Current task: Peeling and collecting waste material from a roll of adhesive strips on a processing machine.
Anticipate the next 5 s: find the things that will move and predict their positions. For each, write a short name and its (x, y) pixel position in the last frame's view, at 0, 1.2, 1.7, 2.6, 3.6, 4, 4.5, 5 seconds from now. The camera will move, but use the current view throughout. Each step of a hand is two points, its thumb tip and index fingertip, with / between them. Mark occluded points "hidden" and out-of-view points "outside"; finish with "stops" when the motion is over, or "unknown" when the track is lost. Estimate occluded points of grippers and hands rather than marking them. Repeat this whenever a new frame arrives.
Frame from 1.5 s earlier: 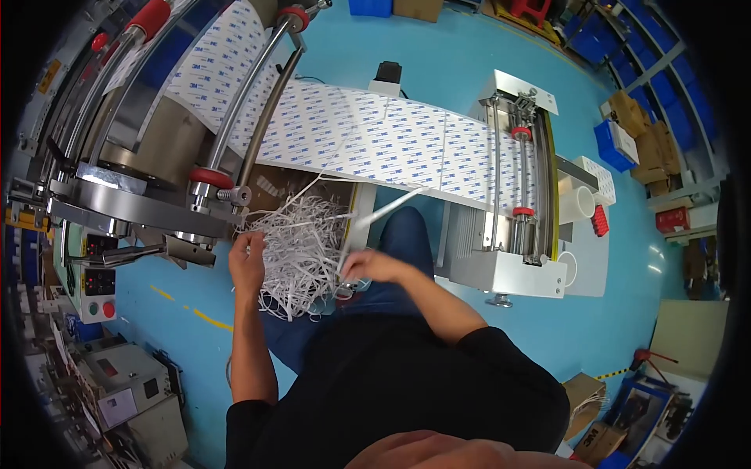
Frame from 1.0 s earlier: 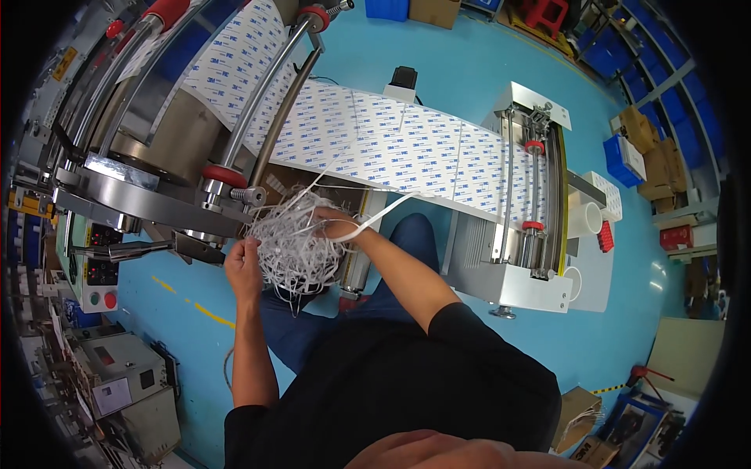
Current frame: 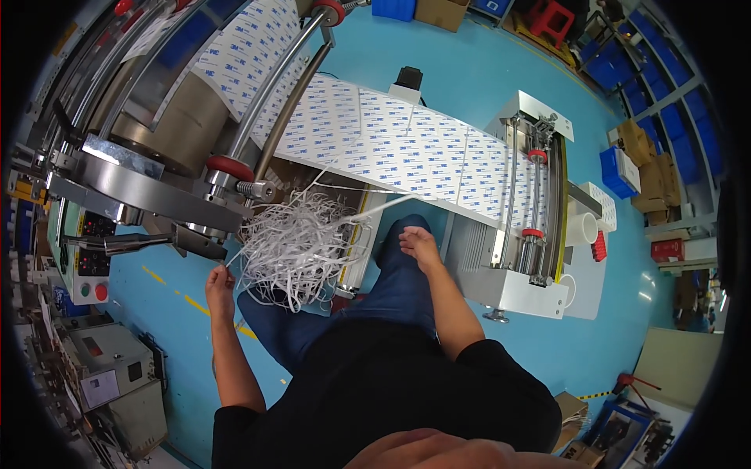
left hand: (220, 267)/(224, 269) (219, 278)/(223, 280) (205, 287)/(211, 288) (351, 197)/(353, 208) (275, 234)/(278, 236) (280, 239)/(285, 243) (260, 250)/(264, 254) (229, 257)/(236, 258)

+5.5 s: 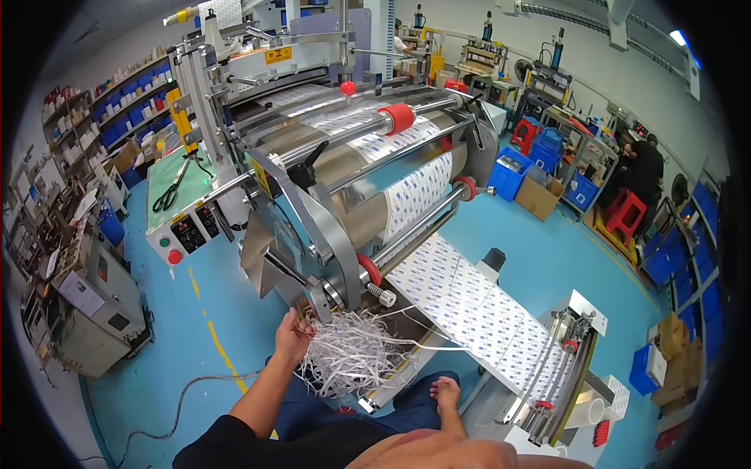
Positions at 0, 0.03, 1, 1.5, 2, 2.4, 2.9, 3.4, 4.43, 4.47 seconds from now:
tangled bunch of white waste strips: (349, 352) (349, 353) (347, 352) (346, 349) (351, 351) (340, 341) (325, 331) (335, 322) (316, 292) (315, 291)
left hand: (295, 312)/(300, 320) (298, 312)/(302, 320) (291, 330)/(291, 332) (275, 322)/(279, 318) (271, 327)/(273, 329) (251, 313)/(256, 313) (242, 299)/(244, 303) (280, 301)/(280, 294) (305, 271)/(304, 275) (303, 269)/(302, 273)
right hand: (440, 381)/(440, 378) (440, 381)/(440, 378) (439, 381)/(438, 378) (436, 380)/(435, 379) (437, 382)/(436, 380) (427, 375)/(426, 373) (414, 362)/(414, 360) (415, 361)/(415, 360) (391, 339)/(391, 337) (390, 338)/(391, 336)

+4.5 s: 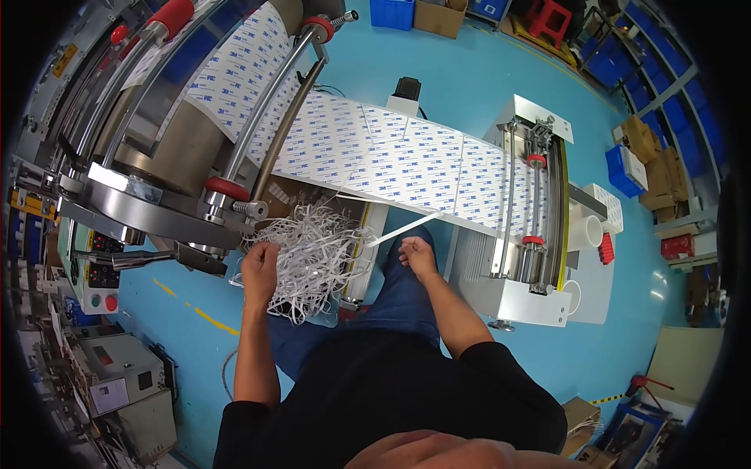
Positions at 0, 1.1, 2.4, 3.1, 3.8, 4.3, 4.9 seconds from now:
tangled bunch of white waste strips: (307, 260) (285, 273) (270, 254) (249, 243) (228, 232) (228, 229) (207, 217)
left hand: (277, 247)/(278, 251) (262, 263)/(261, 266) (206, 266)/(210, 272) (170, 263)/(175, 267) (236, 216)/(236, 208) (240, 195)/(243, 202) (182, 214)/(185, 216)
right hand: (404, 245)/(402, 242) (402, 246)/(400, 243) (373, 238)/(372, 236) (345, 231)/(344, 229) (339, 227)/(339, 225) (337, 224)/(336, 223) (305, 214)/(305, 212)

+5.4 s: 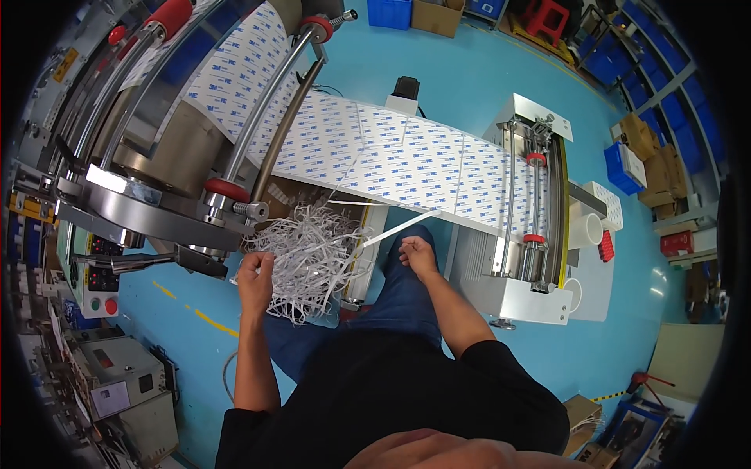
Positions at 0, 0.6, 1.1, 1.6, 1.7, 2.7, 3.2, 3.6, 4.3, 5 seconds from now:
tangled bunch of white waste strips: (305, 261) (302, 265) (261, 250) (259, 249) (259, 249) (228, 237) (230, 241) (229, 242) (196, 234) (177, 235)
left hand: (269, 257)/(269, 260) (265, 267)/(267, 274) (203, 268)/(206, 274) (184, 272)/(190, 272) (182, 273)/(187, 272) (175, 259)/(176, 263) (166, 262)/(169, 266) (161, 255)/(162, 255) (167, 226)/(173, 225) (185, 192)/(184, 178)
right hand: (404, 244)/(402, 242) (405, 248)/(403, 243) (369, 235)/(368, 233) (367, 235)/(366, 232) (367, 235)/(366, 233) (330, 225)/(330, 223) (327, 224)/(327, 223) (303, 218)/(303, 214) (196, 200)/(194, 203) (194, 227)/(196, 219)

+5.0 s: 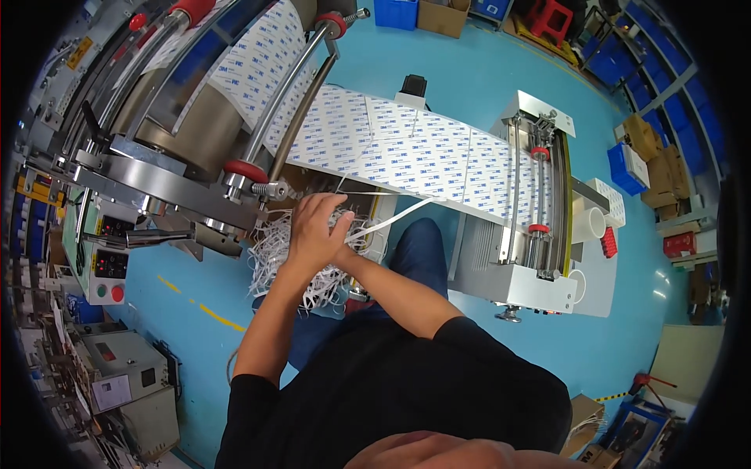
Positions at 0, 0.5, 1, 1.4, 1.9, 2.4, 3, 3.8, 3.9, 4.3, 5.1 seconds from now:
tangled bunch of white waste strips: (303, 260) (304, 263) (285, 237) (275, 238) (265, 240) (257, 238) (235, 226) (221, 224) (219, 224) (196, 218) (211, 212)
left hand: (346, 217)/(341, 198) (333, 195)/(332, 198) (261, 205)/(259, 206) (241, 229)/(241, 229) (242, 235)/(239, 233) (226, 233)/(224, 233) (190, 244)/(192, 242) (206, 230)/(204, 221) (214, 224)/(211, 214) (211, 168)/(212, 168) (196, 175)/(201, 182)
right hand: (308, 245)/(306, 234) (312, 238)/(307, 238) (333, 199)/(329, 196) (344, 199)/(343, 197) (381, 222)/(379, 222) (373, 222)/(371, 220) (299, 198)/(299, 193) (252, 178)/(247, 179) (251, 177)/(246, 179) (212, 197)/(208, 197) (280, 186)/(280, 184)

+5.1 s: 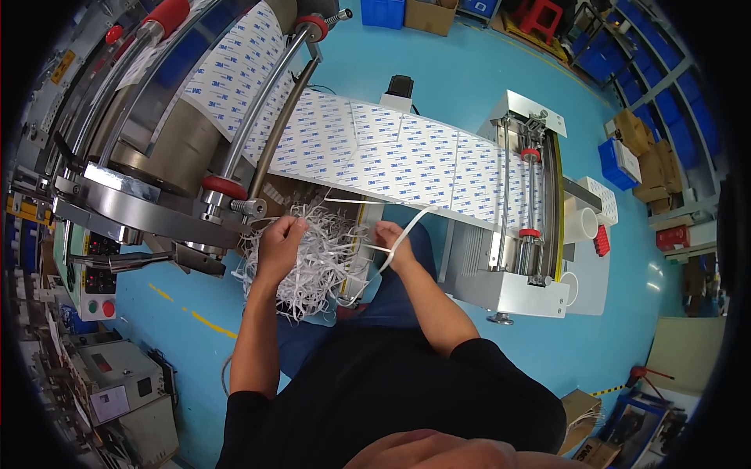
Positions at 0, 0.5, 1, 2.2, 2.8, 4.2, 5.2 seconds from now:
tangled bunch of white waste strips: (305, 263) (303, 257) (259, 234) (256, 236) (229, 223) (204, 215) (196, 217)
left hand: (302, 222)/(305, 230) (294, 226)/(296, 233) (226, 240)/(227, 248) (202, 244)/(204, 253) (145, 243)/(151, 249) (135, 233)/(141, 234) (124, 237)/(132, 236)
right hand: (378, 228)/(375, 225) (396, 236)/(394, 234) (360, 223)/(360, 221) (357, 222)/(356, 219) (319, 211)/(319, 209) (287, 201)/(287, 199) (281, 200)/(282, 198)

